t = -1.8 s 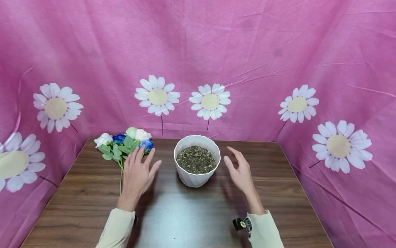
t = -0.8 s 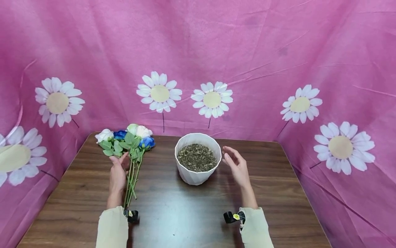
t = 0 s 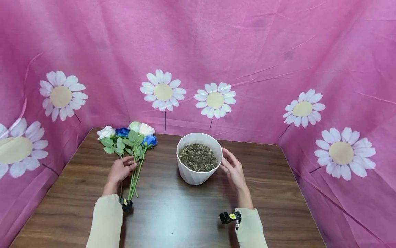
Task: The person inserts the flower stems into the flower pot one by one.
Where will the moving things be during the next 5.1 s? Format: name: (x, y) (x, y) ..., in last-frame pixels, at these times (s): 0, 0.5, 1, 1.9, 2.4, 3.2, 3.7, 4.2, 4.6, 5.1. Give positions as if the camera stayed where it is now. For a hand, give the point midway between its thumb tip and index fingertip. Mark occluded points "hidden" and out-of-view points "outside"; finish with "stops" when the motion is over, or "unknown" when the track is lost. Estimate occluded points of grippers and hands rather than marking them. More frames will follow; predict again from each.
pale pink rose: (141, 146) (140, 146) (137, 144) (139, 134) (142, 126) (143, 113) (155, 106) (169, 101) (181, 99) (195, 100)
left hand: (137, 161) (140, 161) (140, 155) (143, 145) (146, 139) (154, 126) (166, 124) (176, 121) (182, 121) (193, 125)

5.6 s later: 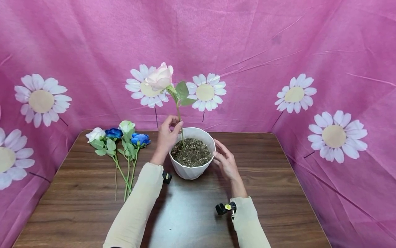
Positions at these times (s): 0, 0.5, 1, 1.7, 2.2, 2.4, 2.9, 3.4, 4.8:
pale pink rose: (176, 98) (181, 103) (182, 104) (184, 105) (183, 106) (183, 106) (185, 106) (185, 105) (176, 99)
left hand: (184, 122) (187, 125) (188, 127) (188, 128) (188, 128) (188, 128) (189, 129) (189, 129) (135, 152)

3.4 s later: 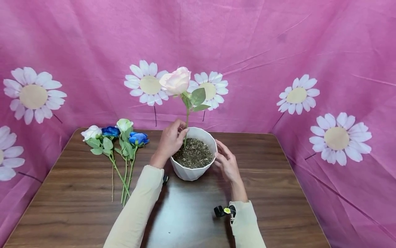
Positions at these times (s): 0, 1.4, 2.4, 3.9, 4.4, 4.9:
pale pink rose: (187, 104) (178, 97) stops
blue rose: (135, 153) (135, 153) (134, 154) (121, 132) (124, 125) (142, 119)
left hand: (190, 128) (134, 152) (136, 157) (119, 128) (120, 120) (140, 114)

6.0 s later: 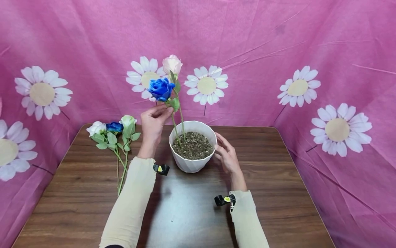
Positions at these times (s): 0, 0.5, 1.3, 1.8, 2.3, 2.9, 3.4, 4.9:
blue rose: (171, 110) (179, 111) (183, 115) (183, 116) (176, 115) stops
white rose: (111, 147) (111, 147) (111, 147) (111, 147) (111, 147) (111, 147) (111, 147) (102, 128)
left hand: (174, 107) (183, 110) (188, 116) (187, 117) (180, 117) (148, 131) (116, 148) (114, 136)

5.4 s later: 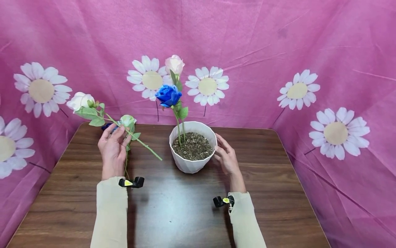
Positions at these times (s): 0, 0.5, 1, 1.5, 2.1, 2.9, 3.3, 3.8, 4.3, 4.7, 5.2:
white rose: (109, 119) (115, 104) (135, 75) (185, 63) (209, 75) (213, 82) (213, 85) (214, 88) (211, 90) (214, 93) (213, 93)
left hand: (122, 125) (134, 112) (159, 93) (197, 89) (212, 94) (214, 98) (214, 100) (214, 105) (213, 108) (213, 110) (212, 112)

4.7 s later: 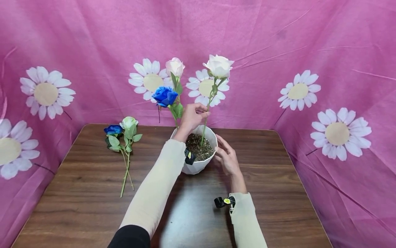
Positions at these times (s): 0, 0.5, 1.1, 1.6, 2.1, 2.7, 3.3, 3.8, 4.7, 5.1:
white rose: (212, 94) (211, 95) (208, 97) (212, 97) (202, 99) stops
left hand: (213, 112) (212, 113) (210, 116) (212, 117) (210, 114) (191, 120) (159, 125) (127, 138) (126, 157) (132, 156)

